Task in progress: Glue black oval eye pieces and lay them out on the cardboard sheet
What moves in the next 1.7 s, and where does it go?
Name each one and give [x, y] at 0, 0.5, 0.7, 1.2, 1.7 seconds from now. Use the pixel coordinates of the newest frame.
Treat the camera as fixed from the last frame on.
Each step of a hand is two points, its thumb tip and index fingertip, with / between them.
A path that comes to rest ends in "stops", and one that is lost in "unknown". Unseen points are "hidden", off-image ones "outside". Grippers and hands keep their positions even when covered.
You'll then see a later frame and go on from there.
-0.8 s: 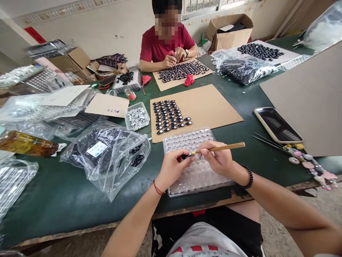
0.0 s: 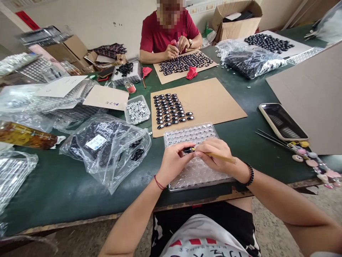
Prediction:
wooden picker pen with yellow tip: [215, 155] [210, 135] [208, 131] [196, 133] [190, 101]
black oval eye piece: [188, 150] [189, 153] [190, 152] [188, 151] [188, 108]
left hand: [197, 153]/[195, 147] [199, 155]/[199, 153] [199, 155]/[198, 152] [197, 156]/[193, 149] [154, 133]/[156, 128]
right hand: [198, 153]/[197, 156] [198, 142]/[200, 151] [201, 135]/[206, 150] [192, 152]/[195, 147] [189, 107]/[188, 107]

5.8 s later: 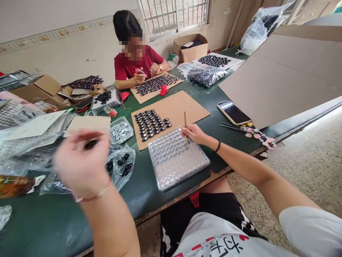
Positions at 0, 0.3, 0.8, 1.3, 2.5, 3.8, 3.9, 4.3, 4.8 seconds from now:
wooden picker pen with yellow tip: [185, 126] [183, 135] [176, 123] [178, 144] [185, 127] [184, 145] stops
black oval eye piece: hidden [147, 143] [154, 147] [163, 152] hidden [167, 149] stops
right hand: [182, 129]/[183, 137] [179, 139]/[184, 144] [168, 131]/[172, 135] [169, 148]/[171, 150] [178, 128]/[176, 136] [172, 147]/[173, 151] stops

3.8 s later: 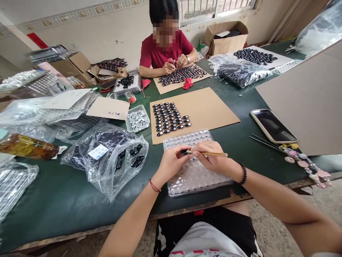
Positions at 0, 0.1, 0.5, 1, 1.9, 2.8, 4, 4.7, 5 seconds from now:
wooden picker pen with yellow tip: [209, 153] [208, 153] [206, 154] [206, 154] [205, 136] [194, 139] [202, 129] [189, 102] [182, 108]
black oval eye piece: [185, 151] [184, 151] [185, 151] [184, 151] [185, 152] [186, 155] [192, 141] [185, 109] [183, 112]
left hand: [192, 155]/[192, 150] [192, 155]/[191, 150] [193, 154]/[191, 150] [193, 155]/[191, 150] [193, 155]/[193, 152] [163, 153]/[166, 146] [159, 159]/[155, 165] [194, 170]/[197, 164] [164, 145]/[170, 152]
right hand: [194, 153]/[194, 157] [194, 152]/[194, 156] [194, 153]/[193, 157] [193, 154]/[193, 156] [199, 132]/[200, 145] [188, 154]/[188, 149] [194, 140]/[193, 138] [188, 110]/[186, 109] [185, 112]/[184, 113]

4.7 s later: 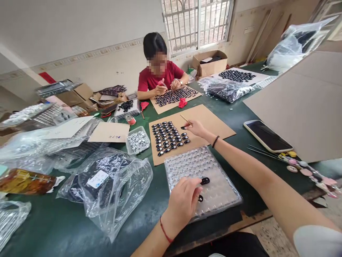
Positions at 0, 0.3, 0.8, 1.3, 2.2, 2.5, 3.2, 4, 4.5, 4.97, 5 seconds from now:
wooden picker pen with yellow tip: [186, 121] [181, 126] [191, 114] [201, 154] [202, 168] [202, 174] [211, 167] [214, 163] [207, 177] stops
black oval eye piece: hidden [169, 187] hidden hidden [180, 181] [178, 180] [175, 180] [169, 173] [183, 177] stops
left hand: [200, 191]/[202, 184] [167, 167]/[174, 174] [154, 168]/[151, 160] [163, 163]/[165, 167] [189, 177]/[190, 173] [186, 176]/[186, 179] [183, 173]/[184, 169] [180, 170]/[179, 169] [191, 180]/[189, 172] stops
right hand: [187, 128]/[185, 128] [184, 130]/[183, 131] [189, 117]/[187, 124] [196, 165]/[203, 168] [191, 175]/[193, 179] [192, 179]/[193, 180] [197, 171]/[196, 173] [201, 166]/[199, 171] [195, 179]/[196, 181] [194, 182]/[194, 183] [194, 183]/[194, 183]

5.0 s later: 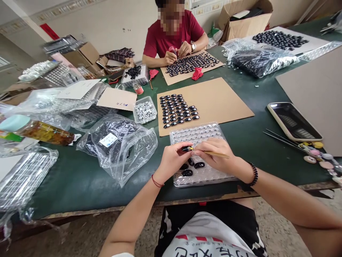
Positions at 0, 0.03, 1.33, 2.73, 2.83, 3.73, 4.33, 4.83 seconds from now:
wooden picker pen with yellow tip: [209, 153] [209, 153] [213, 130] [200, 88] [210, 87] [204, 136] [208, 141] [218, 136]
black oval eye piece: [186, 148] [186, 148] [197, 140] [188, 105] stops
black oval eye piece: [191, 162] [191, 162] [191, 162] [175, 139] [174, 137] [178, 149] [176, 143] [178, 145]
left hand: [194, 152]/[194, 146] [193, 152]/[193, 146] [145, 151]/[147, 148] [168, 140]/[168, 139] [172, 137]/[173, 137] [187, 144]/[190, 140] [185, 140]/[183, 145] [191, 144]/[192, 139]
right hand: [196, 153]/[196, 154] [196, 154]/[196, 155] [200, 141]/[202, 139] [197, 91]/[196, 97] [205, 89]/[199, 100] [192, 139]/[193, 142] [197, 141]/[198, 144] [203, 137]/[203, 142]

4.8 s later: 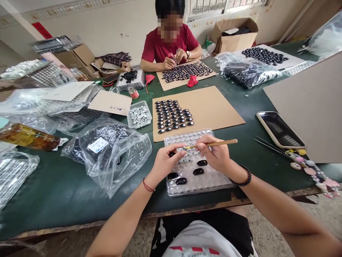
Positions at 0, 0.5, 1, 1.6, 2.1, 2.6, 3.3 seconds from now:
wooden picker pen with yellow tip: [213, 144] [217, 135] [212, 152] [206, 155] [205, 142] [194, 140] [192, 141]
black oval eye piece: [173, 152] [148, 137] [181, 153] [181, 152] [183, 156] [181, 153] [187, 153]
left hand: [186, 151]/[187, 146] [152, 128]/[160, 128] [189, 157]/[186, 153] [188, 157]/[188, 150] [190, 160]/[190, 157] [189, 156]/[191, 154] [185, 153]/[189, 150]
right hand: [198, 145]/[198, 150] [210, 133]/[204, 140] [197, 151]/[196, 155] [192, 154]/[192, 157] [195, 144]/[197, 154] [187, 155]/[185, 150] [187, 154]/[182, 152]

